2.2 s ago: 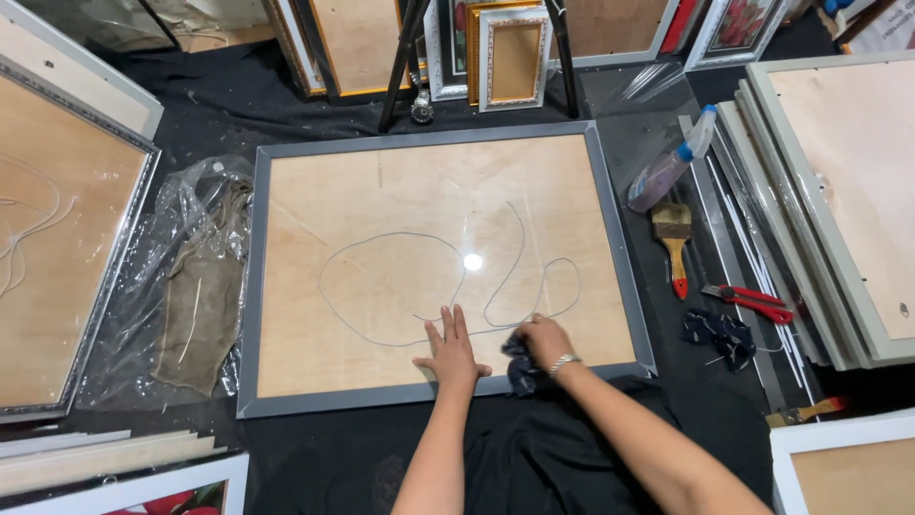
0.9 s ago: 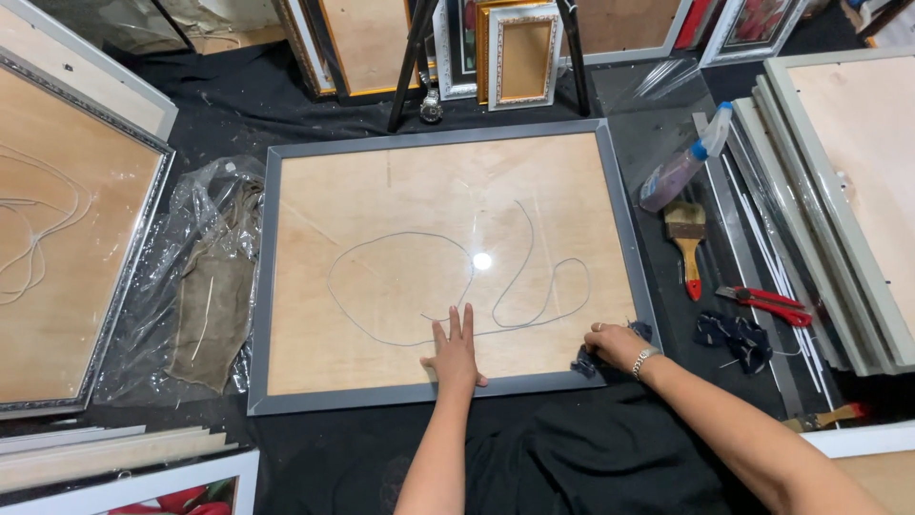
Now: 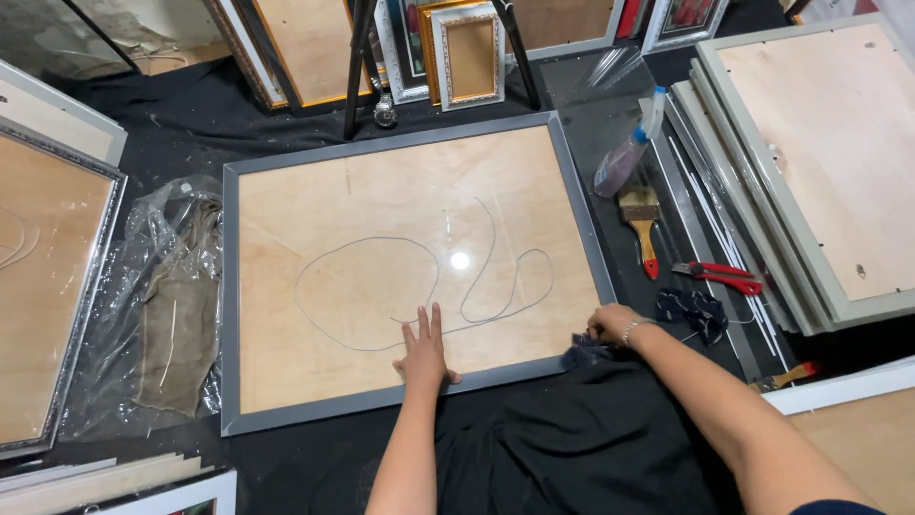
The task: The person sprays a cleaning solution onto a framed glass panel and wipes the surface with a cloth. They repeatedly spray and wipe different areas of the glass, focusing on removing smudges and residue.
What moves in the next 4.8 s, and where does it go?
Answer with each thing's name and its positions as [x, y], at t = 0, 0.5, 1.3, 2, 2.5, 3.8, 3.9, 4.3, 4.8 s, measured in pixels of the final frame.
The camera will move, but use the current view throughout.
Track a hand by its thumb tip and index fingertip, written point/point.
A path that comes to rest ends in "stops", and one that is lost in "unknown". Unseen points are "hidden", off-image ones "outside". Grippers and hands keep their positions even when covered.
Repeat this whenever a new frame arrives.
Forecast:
dark navy wiping cloth: [586, 352] [514, 364] [459, 321] [493, 281] [456, 273] [461, 254] [454, 259] [509, 226] [528, 216]
left hand: [459, 383]/[437, 306] [450, 372]/[438, 305] [462, 359]/[431, 299] [498, 348]/[464, 285] [502, 354]/[483, 298] [525, 324]/[502, 286] [526, 323]/[500, 282] [517, 316]/[501, 279] [517, 313]/[490, 276]
right hand: [595, 338]/[590, 340] [455, 359]/[451, 352] [473, 319]/[456, 292] [515, 278]/[498, 256] [473, 284]/[459, 265] [483, 259]/[471, 237] [480, 263]/[458, 243] [513, 233]/[509, 223] [535, 231]/[528, 214]

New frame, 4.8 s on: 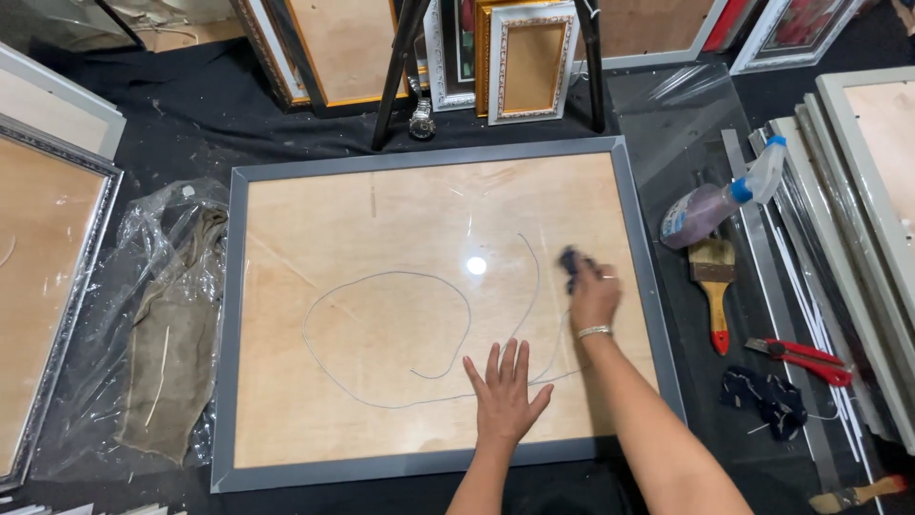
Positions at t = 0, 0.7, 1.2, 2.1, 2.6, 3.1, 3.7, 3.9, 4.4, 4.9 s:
dark navy wiping cloth: [573, 265] [497, 343] [468, 285] [614, 233] [573, 212] [471, 236] [444, 219] [549, 186] [449, 186] [560, 164]
left hand: [552, 385]/[526, 341] [545, 387]/[525, 349] [550, 373]/[513, 331] [553, 370]/[526, 321] [552, 370]/[526, 321] [552, 372]/[522, 324] [548, 378]/[524, 329] [552, 371]/[526, 320] [552, 379]/[524, 332] [553, 371]/[523, 319]
right hand: [579, 282]/[574, 262] [505, 328]/[493, 328] [493, 288]/[471, 271] [618, 249]/[618, 228] [576, 230]/[574, 207] [489, 235]/[485, 232] [462, 220]/[459, 214] [560, 198]/[556, 177] [467, 197]/[457, 181] [571, 172]/[560, 163]

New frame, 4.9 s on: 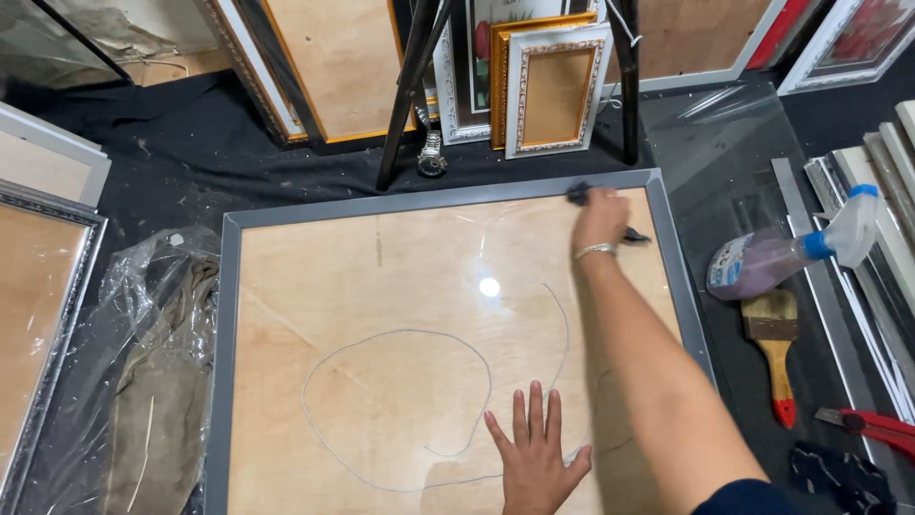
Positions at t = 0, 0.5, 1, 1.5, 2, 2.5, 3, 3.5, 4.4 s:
dark navy wiping cloth: [583, 196] [572, 208] [540, 206] [621, 205] [644, 312] [655, 360] [620, 219] [630, 238] [629, 259]
right hand: [596, 205]/[583, 194] [578, 203]/[573, 194] [549, 208]/[550, 203] [635, 200]/[640, 204] [645, 329]/[666, 306] [668, 366]/[675, 357] [632, 218]/[641, 221] [642, 247]/[647, 230] [654, 263]/[651, 259]

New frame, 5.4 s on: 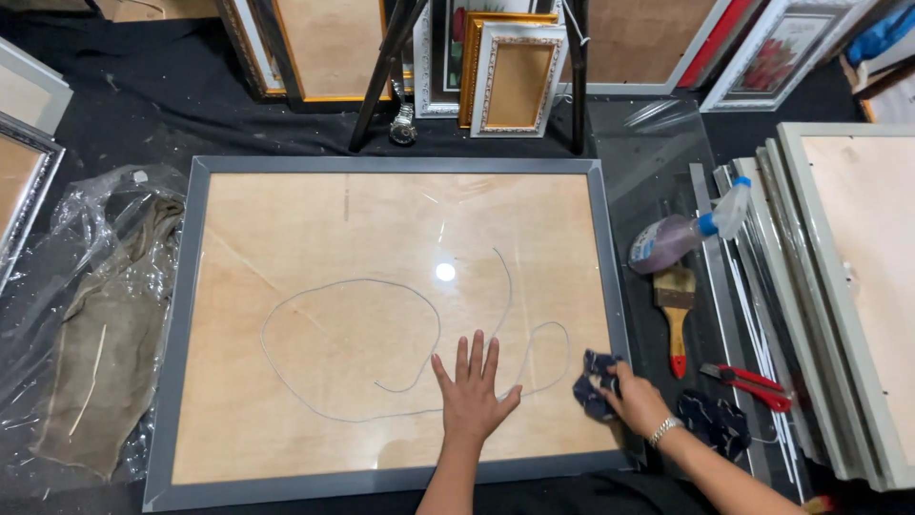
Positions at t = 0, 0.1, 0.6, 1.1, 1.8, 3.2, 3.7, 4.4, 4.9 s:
dark navy wiping cloth: [596, 383] [605, 430] [588, 324] [568, 190] [529, 193] [441, 234] [421, 274] [453, 300] [419, 314]
right hand: [602, 392]/[610, 372] [610, 433]/[614, 408] [601, 326]/[597, 313] [582, 187]/[581, 182] [537, 195]/[532, 179] [478, 265]/[458, 228] [447, 294]/[440, 271] [474, 309]/[467, 294] [448, 318]/[440, 310]

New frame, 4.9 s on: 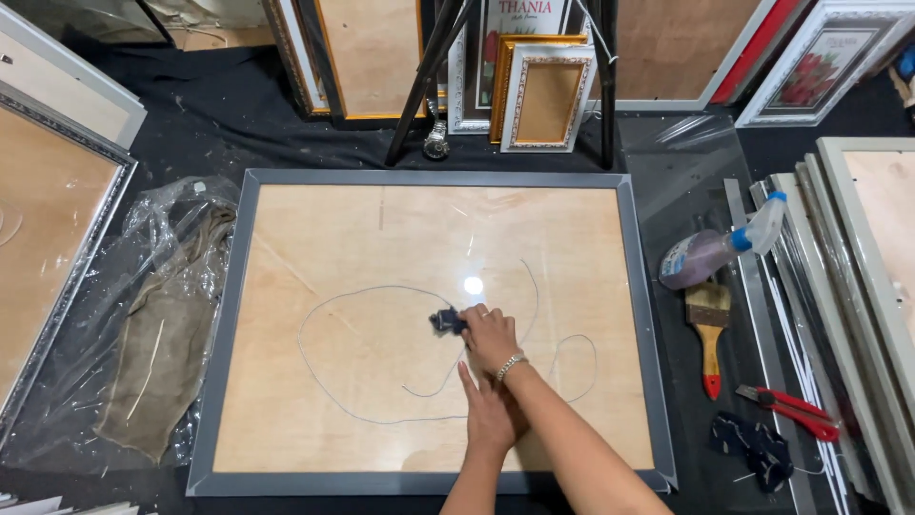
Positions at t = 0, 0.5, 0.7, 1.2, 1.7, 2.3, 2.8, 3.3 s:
dark navy wiping cloth: [448, 322] [470, 317] [479, 323] [469, 321] [549, 322] [577, 331] [596, 332] [526, 315]
left hand: [534, 407]/[526, 361] [543, 404]/[522, 361] [543, 400]/[518, 355] [535, 401]/[509, 358] [537, 403]/[514, 364] [524, 424]/[505, 386] [523, 422]/[497, 387] [523, 422]/[495, 387]
right hand: [475, 326]/[468, 318] [497, 324]/[487, 312] [506, 325]/[490, 314] [492, 328]/[489, 323] [560, 340]/[561, 329] [583, 347]/[585, 340] [598, 344]/[601, 335] [533, 326]/[533, 317]

